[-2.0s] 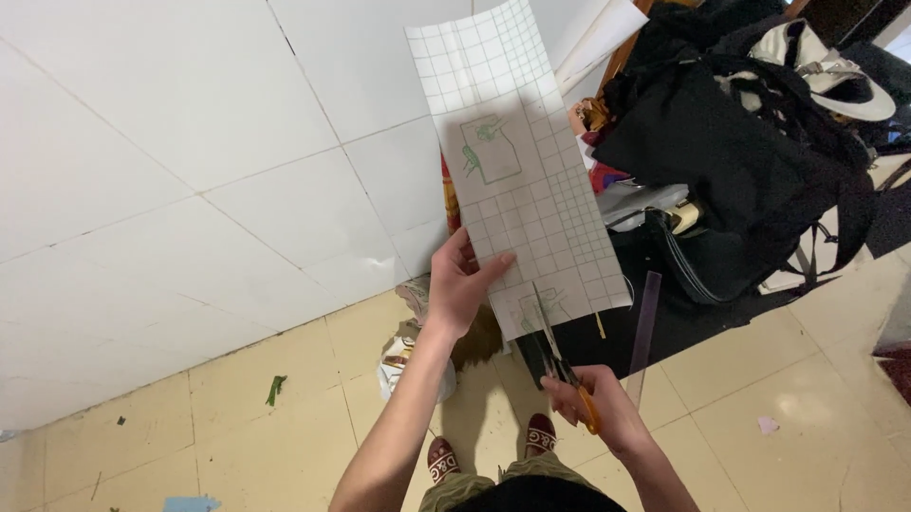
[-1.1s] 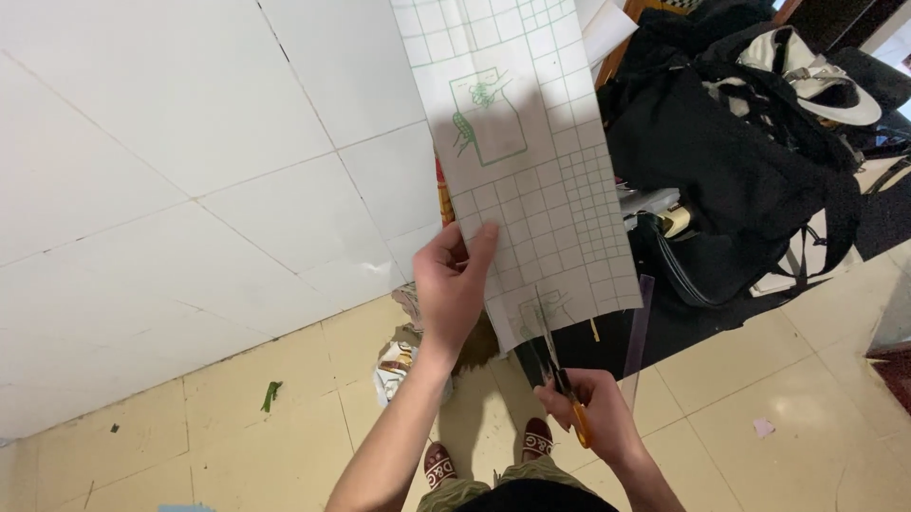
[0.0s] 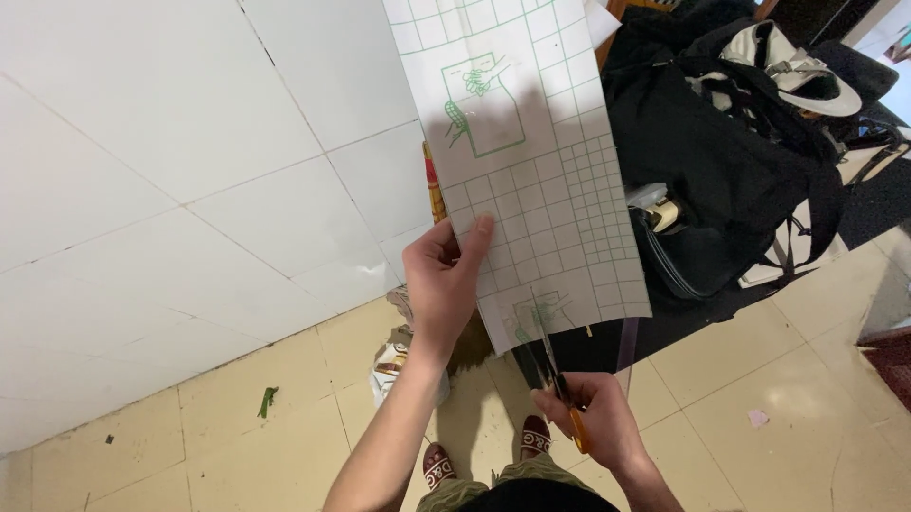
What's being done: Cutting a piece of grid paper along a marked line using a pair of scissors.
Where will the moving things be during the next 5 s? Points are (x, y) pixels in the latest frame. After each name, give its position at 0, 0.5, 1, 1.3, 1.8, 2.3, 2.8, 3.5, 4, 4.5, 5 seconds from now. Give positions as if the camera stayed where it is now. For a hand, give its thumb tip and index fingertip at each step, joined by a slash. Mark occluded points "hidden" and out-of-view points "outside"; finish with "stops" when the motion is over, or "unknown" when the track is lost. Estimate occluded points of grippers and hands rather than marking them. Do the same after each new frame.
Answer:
left hand: (487, 221)/(446, 270) (487, 221)/(446, 270) (485, 221)/(442, 270) (486, 222)/(442, 272) (484, 224)/(441, 273) (484, 233)/(443, 282) (485, 234)/(441, 282) (484, 240)/(450, 290) stops
right hand: (534, 393)/(554, 417) (536, 393)/(567, 420) (536, 396)/(571, 425) (535, 397)/(567, 429) (537, 401)/(573, 429) (536, 401)/(565, 427) (535, 396)/(565, 428) (534, 398)/(574, 426) (534, 392)/(567, 418) stops

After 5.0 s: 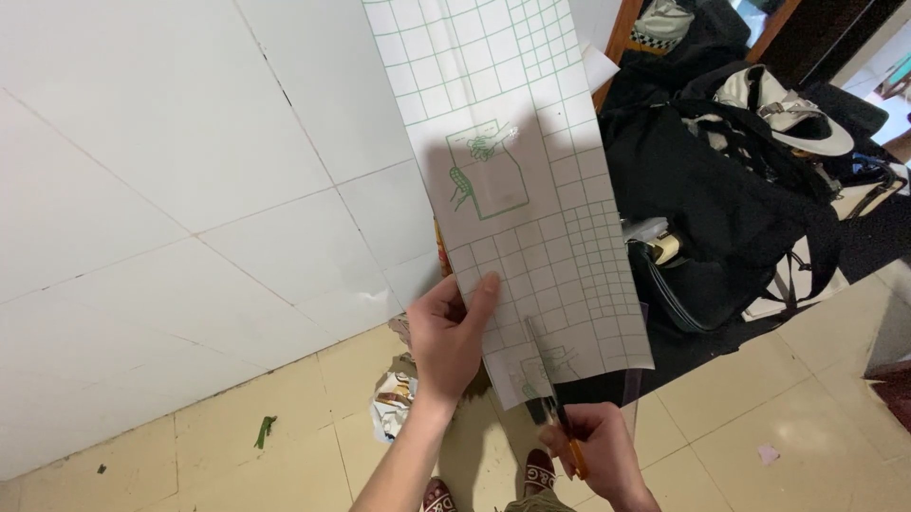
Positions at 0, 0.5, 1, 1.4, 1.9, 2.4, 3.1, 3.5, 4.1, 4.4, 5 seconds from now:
white sheet of green grid paper: (514, 193) (512, 197) (514, 196) (514, 197) (510, 202) (506, 202) (521, 209) (523, 209) (520, 204) (522, 202) (475, 185)
scissors with orange and black handles: (554, 398) (556, 395) (555, 395) (551, 394) (552, 398) (552, 396) (555, 388) (554, 389) (553, 388) (555, 385) (555, 432)
left hand: (491, 279)/(454, 328) (492, 285)/(455, 334) (492, 287)/(451, 334) (491, 287)/(450, 334) (490, 289)/(449, 336) (487, 285)/(454, 333) (499, 291)/(463, 337) (499, 290)/(460, 336) (498, 288)/(460, 334) (501, 287)/(462, 333) (452, 265)/(428, 306)
right hand: (544, 430)/(562, 455) (538, 424)/(560, 451) (540, 423)/(558, 447) (536, 424)/(558, 448) (539, 429)/(559, 454) (538, 423)/(555, 453) (532, 406)/(551, 452) (532, 411)/(548, 452) (532, 410)/(552, 451) (535, 411)/(553, 452) (581, 458)/(566, 449)

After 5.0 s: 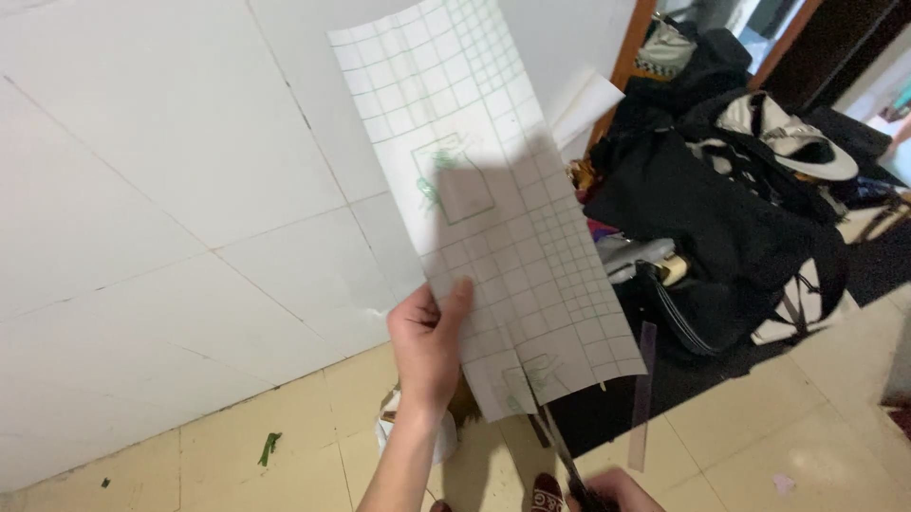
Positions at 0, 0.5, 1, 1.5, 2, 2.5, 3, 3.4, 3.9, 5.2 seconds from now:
white sheet of green grid paper: (485, 208) (488, 184) (628, 283) (734, 256) (702, 226) (697, 187) (707, 188) (697, 170) (685, 169) (619, 162)
scissors with orange and black handles: (562, 452) (731, 320) (758, 291) (789, 394) (755, 411) (620, 381) (603, 363) (604, 363) (601, 364) (535, 312)
left hand: (463, 283)/(439, 323) (463, 287)/(416, 338) (549, 284)/(553, 304) (532, 270)/(551, 254) (507, 211)/(465, 274) (498, 189)/(456, 257) (499, 191)/(456, 256) (488, 186)/(453, 255) (485, 187)/(437, 256) (440, 169)/(399, 239)
right hand: (589, 480)/(573, 470) (706, 346)/(660, 361) (676, 317)/(749, 368) (726, 327)/(720, 377) (701, 421)/(708, 447) (603, 417)/(613, 451) (583, 393)/(604, 425) (577, 398)/(595, 429) (573, 394)/(589, 428) (515, 347)/(541, 380)

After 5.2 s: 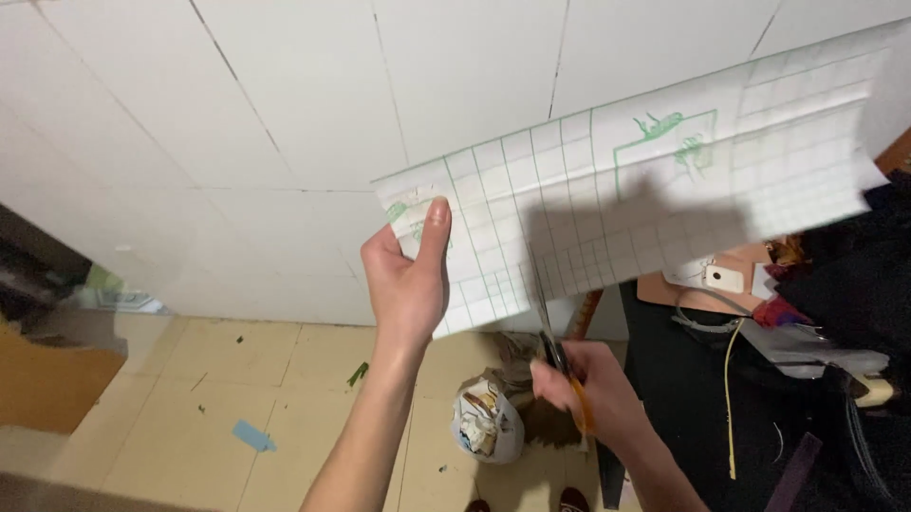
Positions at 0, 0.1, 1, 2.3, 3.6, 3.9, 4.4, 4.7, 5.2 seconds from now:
white sheet of green grid paper: (612, 188) (602, 195) (605, 196) (586, 168) (598, 173) (611, 166) (639, 164) (649, 163) (664, 169)
scissors with orange and black handles: (548, 331) (543, 334) (550, 321) (545, 306) (546, 305) (550, 308) (562, 309) (570, 313) (573, 320)
left hand: (444, 201)/(407, 267) (439, 203)/(403, 264) (458, 208)/(439, 255) (440, 178)/(413, 235) (441, 192)/(419, 247) (443, 186)/(422, 240) (453, 180)/(429, 234) (462, 180)/(433, 235) (463, 186)/(429, 243)
right hand: (528, 366)/(556, 399) (522, 360)/(556, 393) (535, 352)/(547, 378) (534, 341)/(543, 362) (534, 339)/(547, 365) (535, 343)/(565, 363) (542, 344)/(565, 369) (549, 345)/(567, 372) (550, 353)/(578, 383)

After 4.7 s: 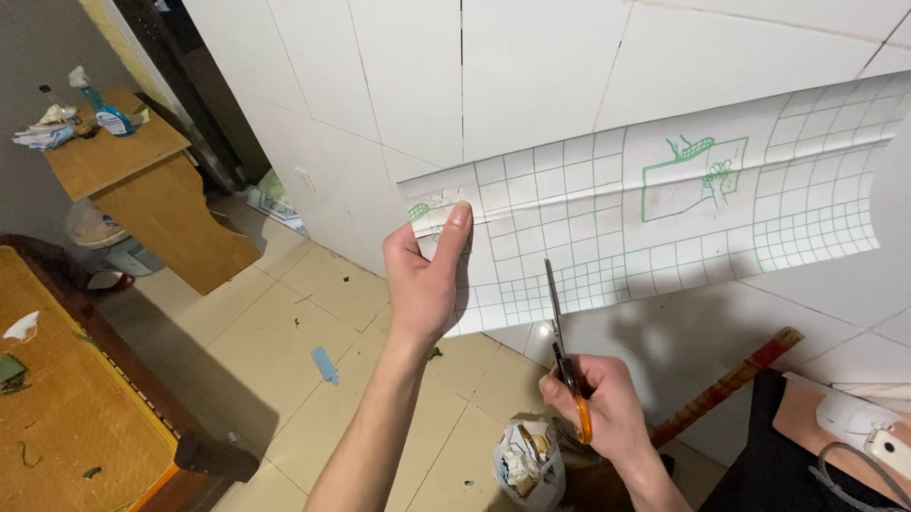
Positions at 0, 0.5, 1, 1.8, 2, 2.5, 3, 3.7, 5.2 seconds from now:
white sheet of green grid paper: (641, 206) (654, 212) (659, 215) (661, 216) (662, 216) (651, 218) (656, 221) (667, 229) (666, 229)
scissors with orange and black handles: (561, 348) (564, 355) (564, 357) (570, 362) (569, 362) (569, 364) (574, 363) stops
left hand: (465, 210)/(433, 260) (465, 215)/(429, 267) (467, 218)/(432, 270) (472, 221)/(435, 275) (470, 220)/(433, 275) (472, 224)/(438, 277) (474, 225)/(443, 280) (480, 227)/(445, 282) (480, 229)/(450, 284)
right hand: (539, 379)/(555, 409) (539, 388)/(566, 420) (541, 392)/(555, 419) (547, 397)/(575, 435) (548, 397)/(573, 436) (549, 404)/(571, 438) (548, 395)/(584, 441) (548, 401)/(570, 436) (552, 394)/(579, 443)

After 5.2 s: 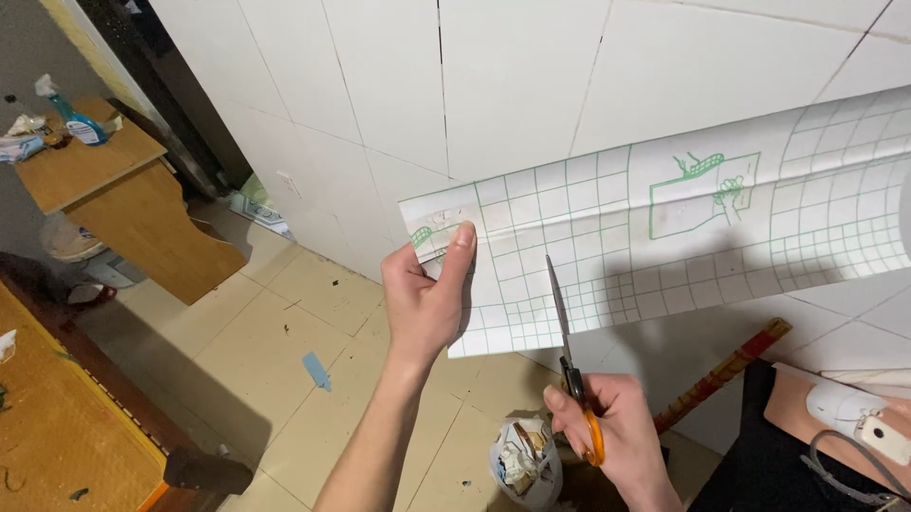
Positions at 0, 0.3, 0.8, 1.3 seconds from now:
right hand: (544, 391)/(572, 439) (542, 385)/(566, 434) (541, 380)/(592, 439) (547, 386)/(578, 440)

